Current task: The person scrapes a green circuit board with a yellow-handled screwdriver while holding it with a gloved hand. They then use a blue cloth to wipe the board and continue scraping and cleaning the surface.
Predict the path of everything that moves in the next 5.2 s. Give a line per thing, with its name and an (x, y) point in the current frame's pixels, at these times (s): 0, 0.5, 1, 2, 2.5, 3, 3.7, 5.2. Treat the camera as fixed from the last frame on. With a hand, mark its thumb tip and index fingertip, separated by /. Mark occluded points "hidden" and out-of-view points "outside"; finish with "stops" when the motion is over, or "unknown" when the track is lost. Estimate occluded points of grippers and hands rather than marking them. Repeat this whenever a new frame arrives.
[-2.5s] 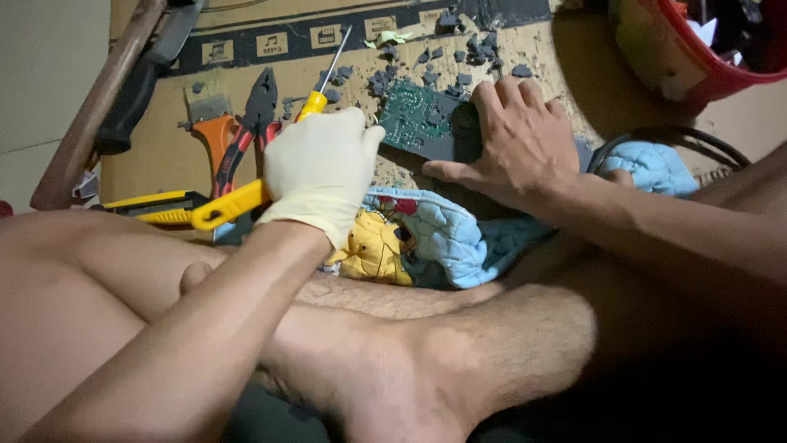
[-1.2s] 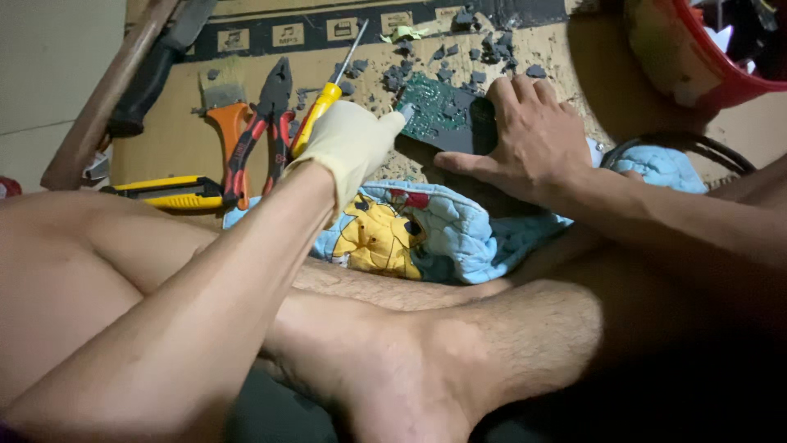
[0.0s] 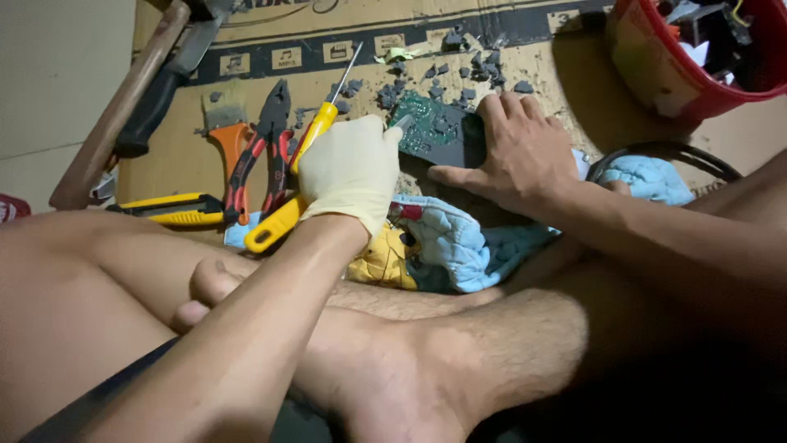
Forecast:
yellow utility knife: (283, 220) (278, 228) (272, 204) (266, 195) (271, 192) (269, 161) (262, 138) (232, 84)
green circuit board in gray casing: (460, 134) (459, 137) (458, 137) (456, 139) (451, 138) (456, 140) (453, 139) (454, 150)
left hand: (393, 128)/(380, 148) (408, 122)/(383, 174) (404, 130)/(377, 153) (387, 126)/(378, 153) (385, 145)/(384, 172) (380, 133)/(368, 145) (373, 125)/(369, 139) (385, 138)/(361, 138)
right hand: (432, 172)/(488, 120) (429, 173)/(488, 121) (426, 175)/(488, 124) (419, 183)/(484, 122) (421, 185)/(482, 118) (421, 182)/(484, 124) (417, 187)/(484, 117) (435, 195)/(469, 122)

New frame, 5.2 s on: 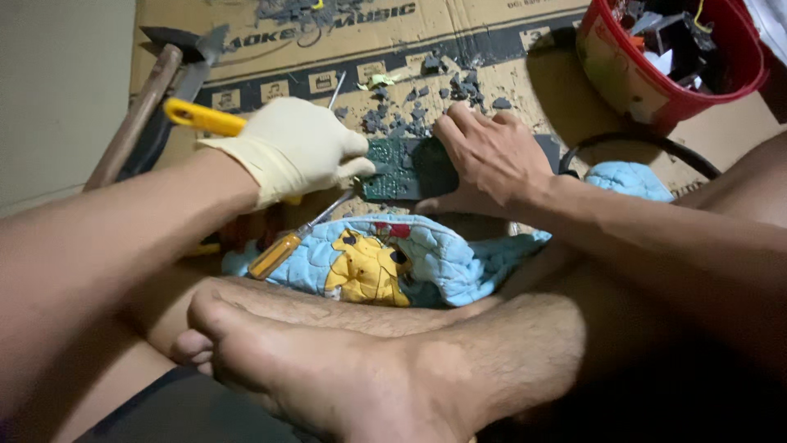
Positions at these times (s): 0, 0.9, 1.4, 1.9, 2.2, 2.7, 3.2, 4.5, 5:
yellow utility knife: (219, 122) (203, 109) (209, 191) (211, 243) (223, 242) (223, 258) (198, 245) (237, 254) (195, 215)
green circuit board in gray casing: (437, 167) (433, 171) (427, 161) (474, 154) (422, 160) (423, 159) (422, 160) (422, 160) (423, 177)
left hand: (368, 161)/(346, 163) (351, 161)/(326, 153) (364, 169)/(342, 178) (337, 166)/(323, 179) (344, 164)/(332, 178) (346, 176)/(332, 190) (321, 155)/(308, 173) (343, 163)/(338, 175) (349, 185)/(324, 195)
right hand: (421, 212)/(449, 141) (421, 203)/(451, 140) (396, 198)/(432, 134) (405, 211)/(369, 165) (399, 198)/(423, 121) (400, 208)/(425, 131) (394, 203)/(425, 132) (395, 201)/(426, 135) (404, 222)/(418, 149)

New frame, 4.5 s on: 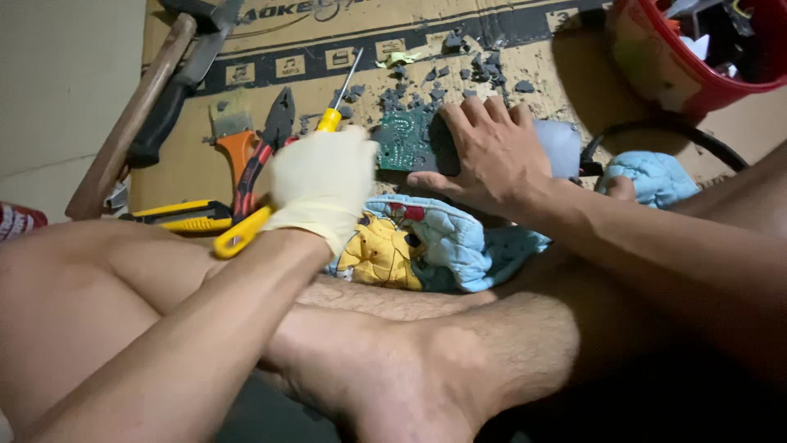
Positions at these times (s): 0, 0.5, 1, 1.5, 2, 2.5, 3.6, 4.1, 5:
yellow utility knife: (248, 229) (207, 186) (203, 183) (209, 190) (199, 203) (199, 201) (201, 163) (233, 210) (255, 226)
green circuit board in gray casing: (440, 141) (440, 159) (441, 163) (441, 161) (440, 158) (440, 158) (440, 156) (453, 138) (454, 126)
left hand: (359, 141)/(352, 154) (364, 163)/(338, 173) (362, 164)/(335, 173) (378, 187)/(345, 192) (364, 168)/(338, 180) (364, 182)/(337, 184) (376, 169)/(338, 189) (376, 150)/(350, 165) (386, 143)/(363, 158)
right hand: (411, 183)/(445, 116) (419, 204)/(436, 130) (422, 208)/(433, 131) (422, 207)/(430, 128) (418, 203)/(430, 119) (417, 200)/(431, 119) (414, 200)/(433, 120) (426, 174)/(469, 121) (418, 158)/(477, 112)

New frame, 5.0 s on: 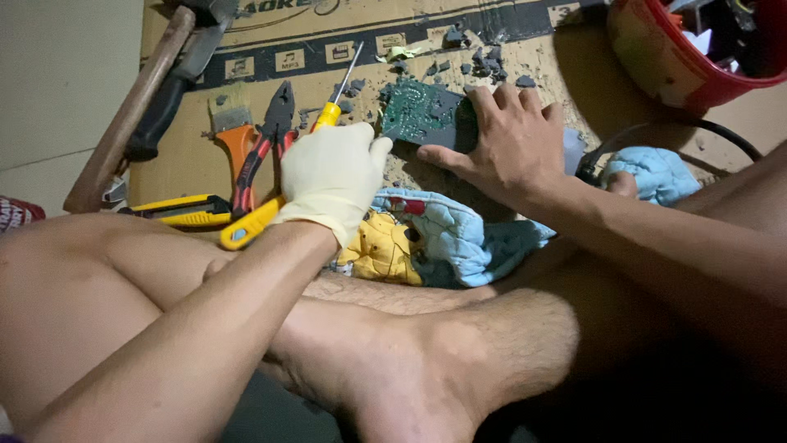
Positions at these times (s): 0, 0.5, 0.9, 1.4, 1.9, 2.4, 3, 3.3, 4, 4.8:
yellow utility knife: (256, 221) (264, 223) (268, 223) (264, 220) (267, 236) (264, 225) (247, 201) (235, 176) (243, 206) (254, 219)
left hand: (386, 138)/(364, 153) (390, 138)/(368, 156) (391, 137)/(370, 158) (390, 134)/(368, 151) (393, 144)/(375, 162) (392, 137)/(367, 155) (385, 137)/(358, 152) (388, 154)/(359, 156) (391, 157)/(365, 161) (386, 143)/(363, 154)

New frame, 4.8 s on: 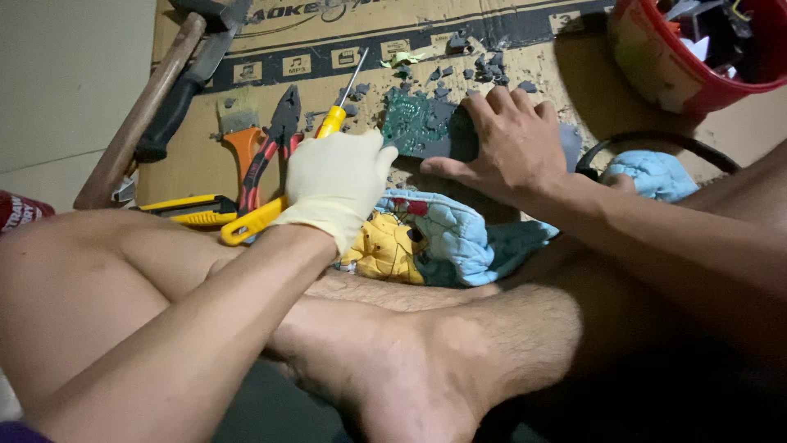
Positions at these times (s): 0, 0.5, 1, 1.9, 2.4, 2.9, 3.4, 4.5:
yellow utility knife: (259, 219) (264, 213) (259, 197) (218, 152) (222, 208) (241, 208) hidden (247, 221)
green circuit board in gray casing: (456, 130) (457, 135) (457, 136) (454, 136) (457, 149) stops
left hand: (391, 146)/(367, 157) (389, 127)/(368, 145) (384, 128)/(364, 145) (389, 137)/(362, 146) (371, 155)/(350, 165) (383, 162)/(364, 166) (386, 170)/(359, 190) (383, 158)/(363, 164)
right hand: (423, 167)/(472, 110) (425, 169)/(471, 117) (422, 169)/(477, 113) (425, 174)/(471, 113) (444, 198)/(450, 116) (438, 199)/(450, 116) (449, 196)/(451, 120) (440, 196)/(454, 118)

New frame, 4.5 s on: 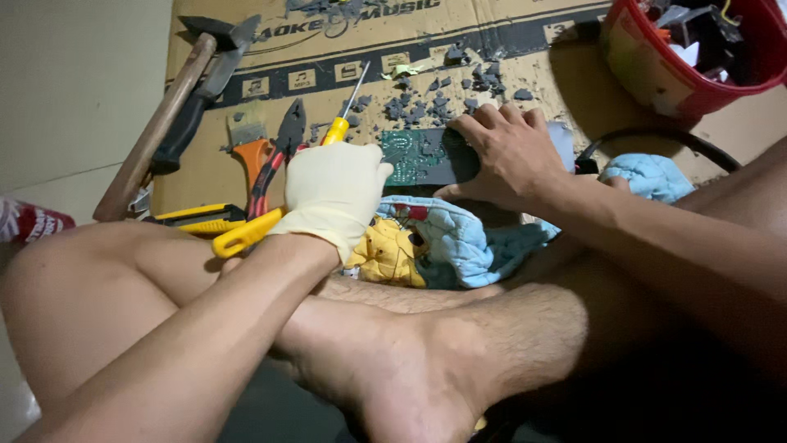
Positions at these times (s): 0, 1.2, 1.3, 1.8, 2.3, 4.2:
yellow utility knife: (256, 229) (233, 218) (251, 209) (234, 245) (193, 205) (322, 51)
green circuit board in gray casing: (453, 155) (451, 156) (452, 156) (452, 141) (443, 168) (444, 160)
left hand: (384, 166)/(366, 173) (381, 168)/(371, 184) (373, 173)/(365, 184) (378, 159)/(358, 178) (381, 200)/(348, 229) (402, 182)/(369, 165)
right hand: (440, 201)/(452, 127) (441, 204)/(451, 128) (441, 202)/(450, 126) (423, 183)/(470, 126) (442, 208)/(428, 134) (440, 180)/(446, 138)

